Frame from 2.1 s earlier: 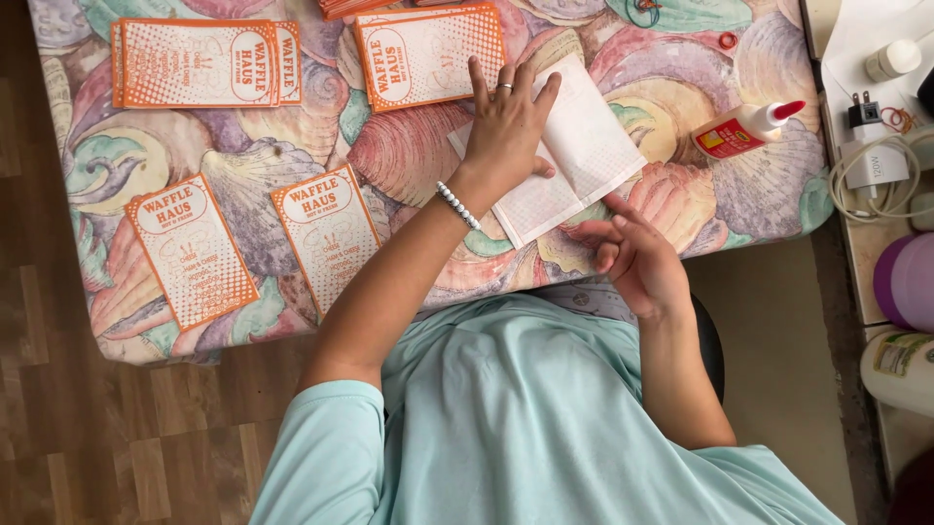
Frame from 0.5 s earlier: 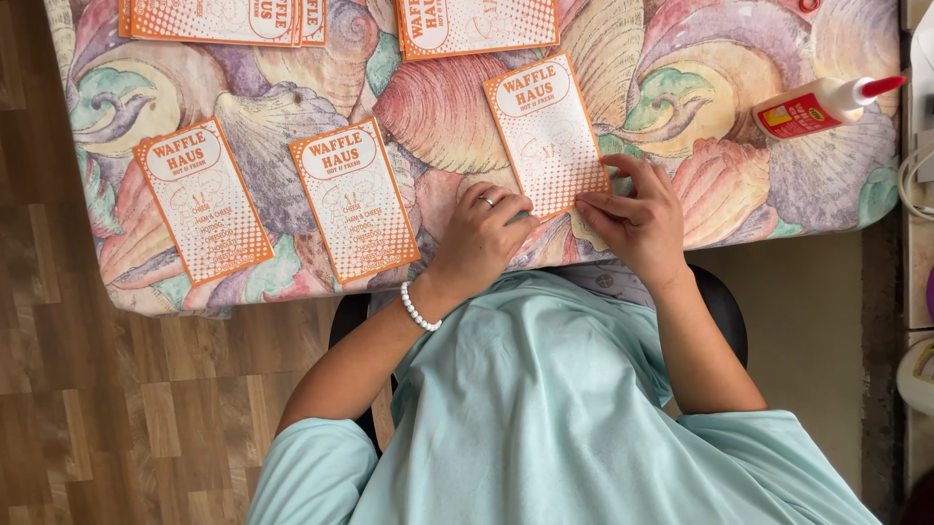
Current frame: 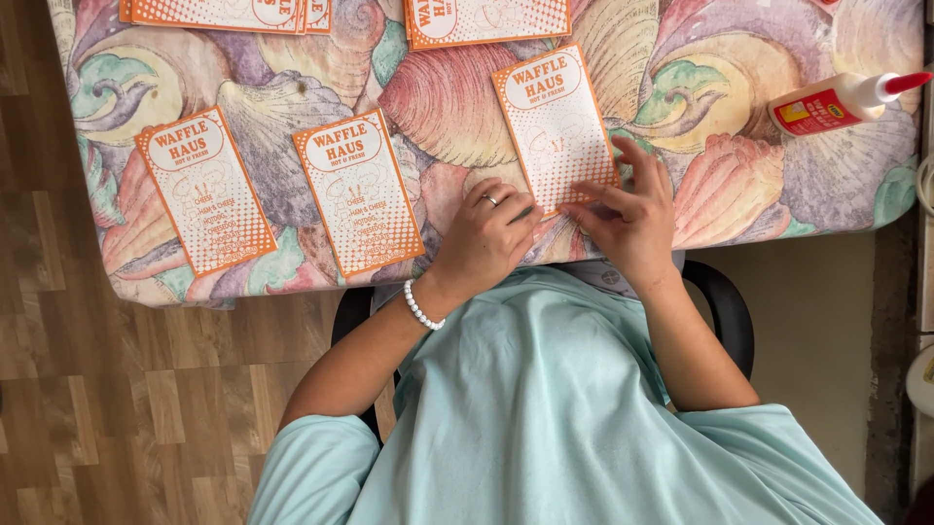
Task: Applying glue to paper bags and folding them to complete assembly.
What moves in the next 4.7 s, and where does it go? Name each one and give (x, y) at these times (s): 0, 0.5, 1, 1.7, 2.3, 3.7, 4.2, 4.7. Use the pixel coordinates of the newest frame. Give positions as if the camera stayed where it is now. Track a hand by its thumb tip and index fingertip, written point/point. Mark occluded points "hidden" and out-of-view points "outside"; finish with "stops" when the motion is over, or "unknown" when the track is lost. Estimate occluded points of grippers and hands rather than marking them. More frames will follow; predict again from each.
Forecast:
right hand: (563, 199)/(578, 183) (560, 203)/(575, 190) (561, 200)/(572, 190) (568, 233)/(561, 211) (600, 217)/(606, 186) (622, 187)/(616, 187) (637, 201)/(623, 194) (580, 119)/(629, 58)

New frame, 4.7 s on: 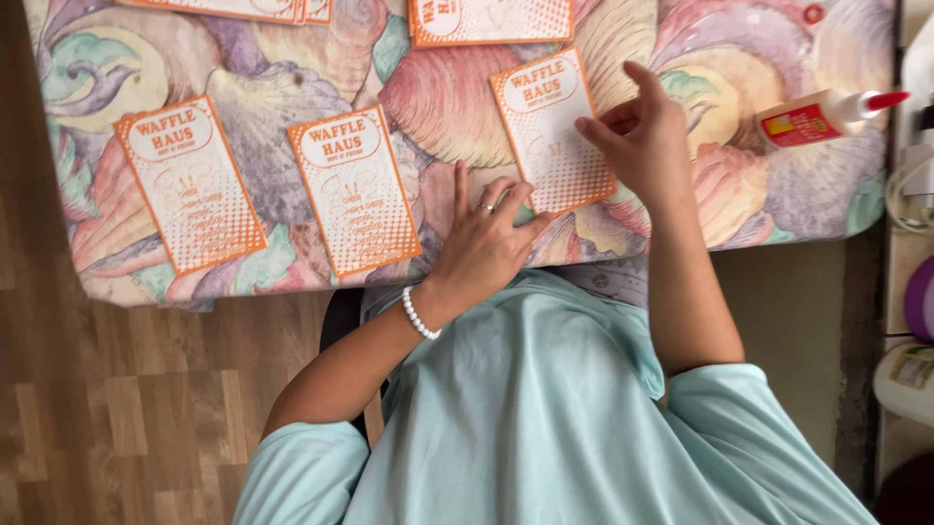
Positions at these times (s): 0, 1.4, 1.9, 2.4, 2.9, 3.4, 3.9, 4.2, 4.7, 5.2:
orange and white Waffle Haus paper bag: (553, 131) (527, 189) (533, 200) (566, 238) (563, 231) (538, 238) (568, 225) (571, 224) (564, 205) (577, 223)
left hand: (532, 238)/(550, 220) (514, 192)/(515, 192) (525, 199)/(519, 199) (517, 216)/(514, 214) (494, 206)/(490, 209) (528, 214)/(517, 214) (519, 210)/(514, 210) (501, 206)/(496, 206) (503, 181)/(497, 180) (543, 185)/(546, 185)
right hand: (580, 123)/(628, 66) (529, 197)/(534, 166) (538, 192)/(554, 190) (601, 209)/(600, 206) (658, 195)/(654, 194) (544, 215)/(547, 205) (609, 198)/(607, 193) (649, 185)/(647, 187) (647, 164)/(648, 162) (548, 196)/(551, 128)

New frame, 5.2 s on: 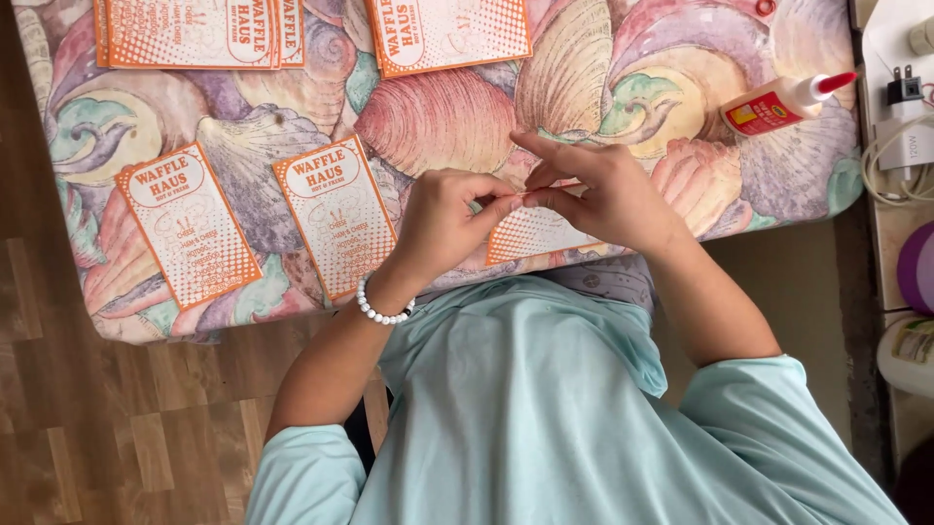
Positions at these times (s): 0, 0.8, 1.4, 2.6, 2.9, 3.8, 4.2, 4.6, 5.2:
orange and white Waffle Haus paper bag: (552, 229) (534, 230) (530, 207) (527, 206) (530, 204) (520, 207) (537, 203) (560, 192) (582, 172)
left hand: (515, 195)/(519, 196) (464, 202)/(471, 206) (487, 217)/(501, 193) (495, 225)/(494, 186) (495, 227)/(495, 186) (499, 235)/(492, 188) (496, 233)/(495, 185) (518, 209)/(505, 169) (539, 200)/(541, 172)
right hand: (522, 205)/(516, 142) (593, 188)/(579, 139) (561, 179)/(549, 165) (546, 193)/(545, 166) (552, 192)/(549, 163) (523, 199)/(509, 167) (595, 174)/(575, 152) (653, 168)/(623, 137) (621, 191)/(673, 144)

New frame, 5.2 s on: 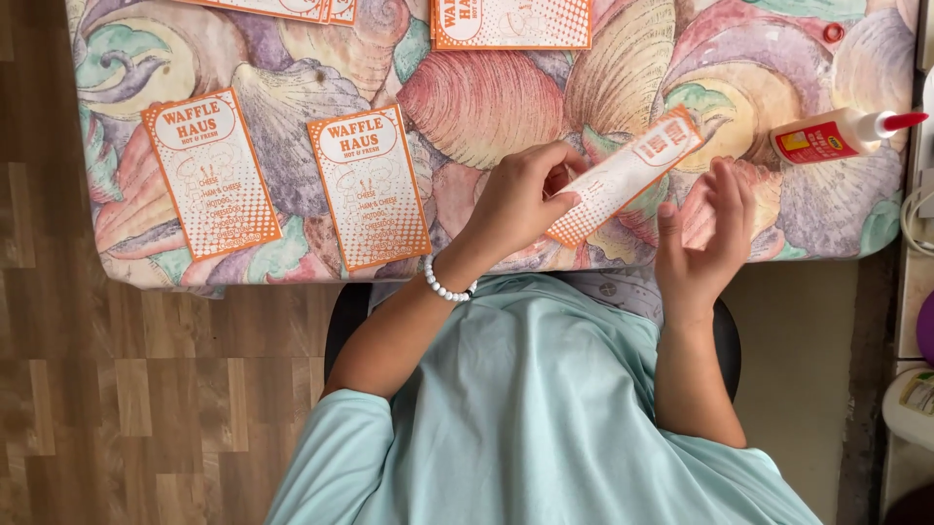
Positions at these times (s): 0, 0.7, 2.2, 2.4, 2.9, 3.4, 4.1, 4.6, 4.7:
orange and white Waffle Haus paper bag: (622, 176) (570, 217) (596, 78) (618, 73) (532, 67) outside (519, 1) hidden hidden
stack of Waffle Haus paper bags: (511, 23) (511, 23) (511, 23) (511, 23) (511, 23) (511, 23) outside outside outside
left hand: (573, 199)/(580, 171) (538, 194)/(540, 170) (515, 141)/(516, 134) (532, 145)/(532, 140) (473, 85)/(467, 67) (466, 26)/(446, 21) (466, 12)/outside outside outside
right hand: (661, 202)/(723, 161) (603, 193)/(611, 190) (667, 236)/(657, 114) (611, 138)/(619, 137) (601, 58)/outside (592, 12)/outside (569, 20)/outside (581, 1)/outside (577, 8)/outside

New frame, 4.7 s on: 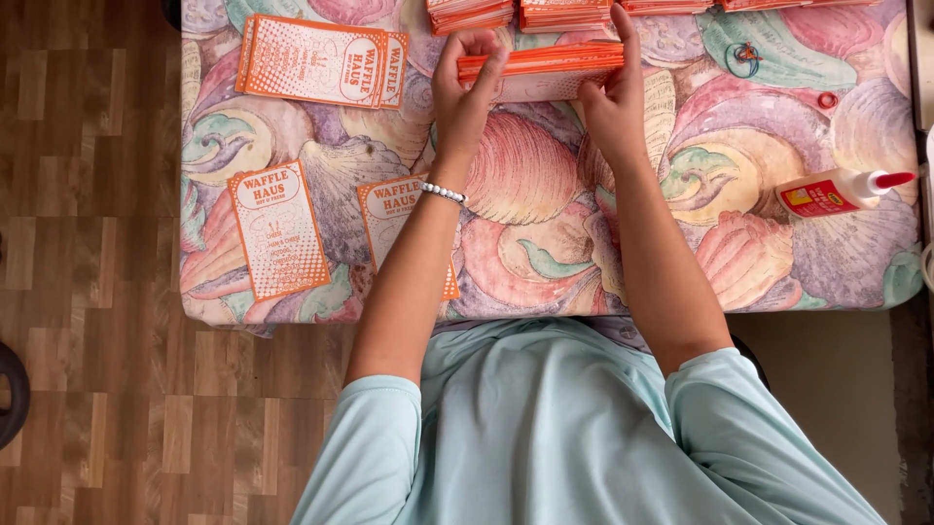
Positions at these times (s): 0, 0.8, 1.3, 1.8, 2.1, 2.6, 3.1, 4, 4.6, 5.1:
orange and white Waffle Haus paper bag: (390, 222) (390, 222) (412, 244) (550, 209) (583, 206) (584, 205) (598, 217) (671, 218) (622, 222) (602, 221)
orange and white Waffle Haus paper bag: (280, 230) (280, 230) (280, 230) (280, 230) (280, 230) (378, 209) (434, 215) stops
stack of Waffle Haus paper bags: (541, 69) (533, 87) (536, 86) (537, 94) stops
white glue bottle with red cap: (832, 193) (832, 193) (832, 193) (832, 193) (832, 193) (832, 193) (832, 193) (825, 194) (701, 216) (679, 189)
left hand: (501, 50)/(495, 44) (429, 85)/(409, 63) (408, 228)/(389, 186) (504, 169)/(503, 148) (380, 195)/(364, 180) (412, 234)/(375, 196) (517, 238)/(479, 186) (640, 216)/(638, 158) (555, 231)/(545, 170) (522, 232)/(532, 193)
right hand: (584, 88)/(613, 7) (581, 83)/(592, 50) (567, 109)/(598, 48) (575, 203)/(576, 214) (646, 213)/(658, 186) (618, 244)/(636, 226) (555, 307)/(559, 274) (788, 183)/(818, 189) (649, 220)/(671, 205) (652, 201)/(667, 188)

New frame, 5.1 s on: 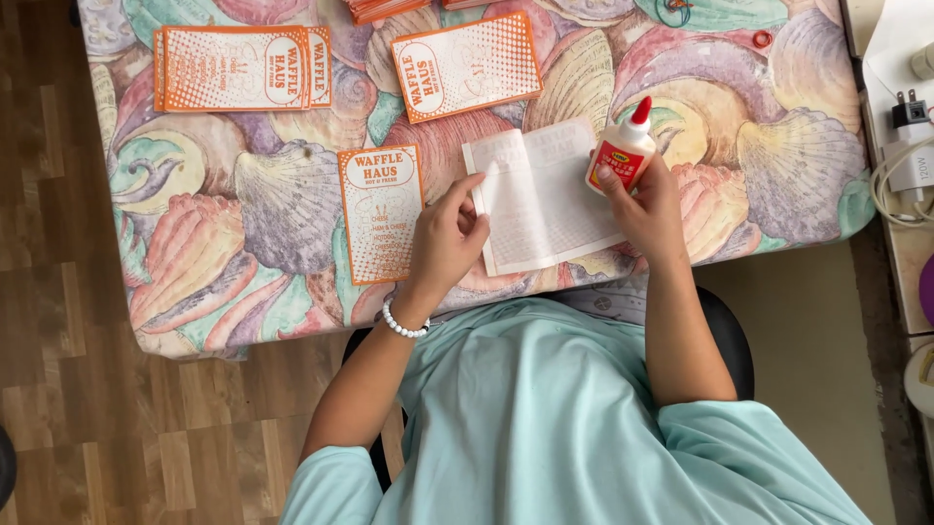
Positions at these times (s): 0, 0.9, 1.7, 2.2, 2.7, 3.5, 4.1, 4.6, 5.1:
orange and white Waffle Haus paper bag: (543, 197) (550, 168) stops
white glue bottle with red cap: (623, 153) (609, 169) (608, 159) (594, 211) (576, 220) (552, 231) (547, 231) (576, 251) (559, 232)
left hand: (478, 219)/(481, 177) (484, 238)/(521, 231) (491, 252)/(490, 246) stops
right hand: (599, 168)/(613, 153) (590, 188)/(611, 171) (590, 180)/(616, 156) (578, 231)/(609, 194) unknown

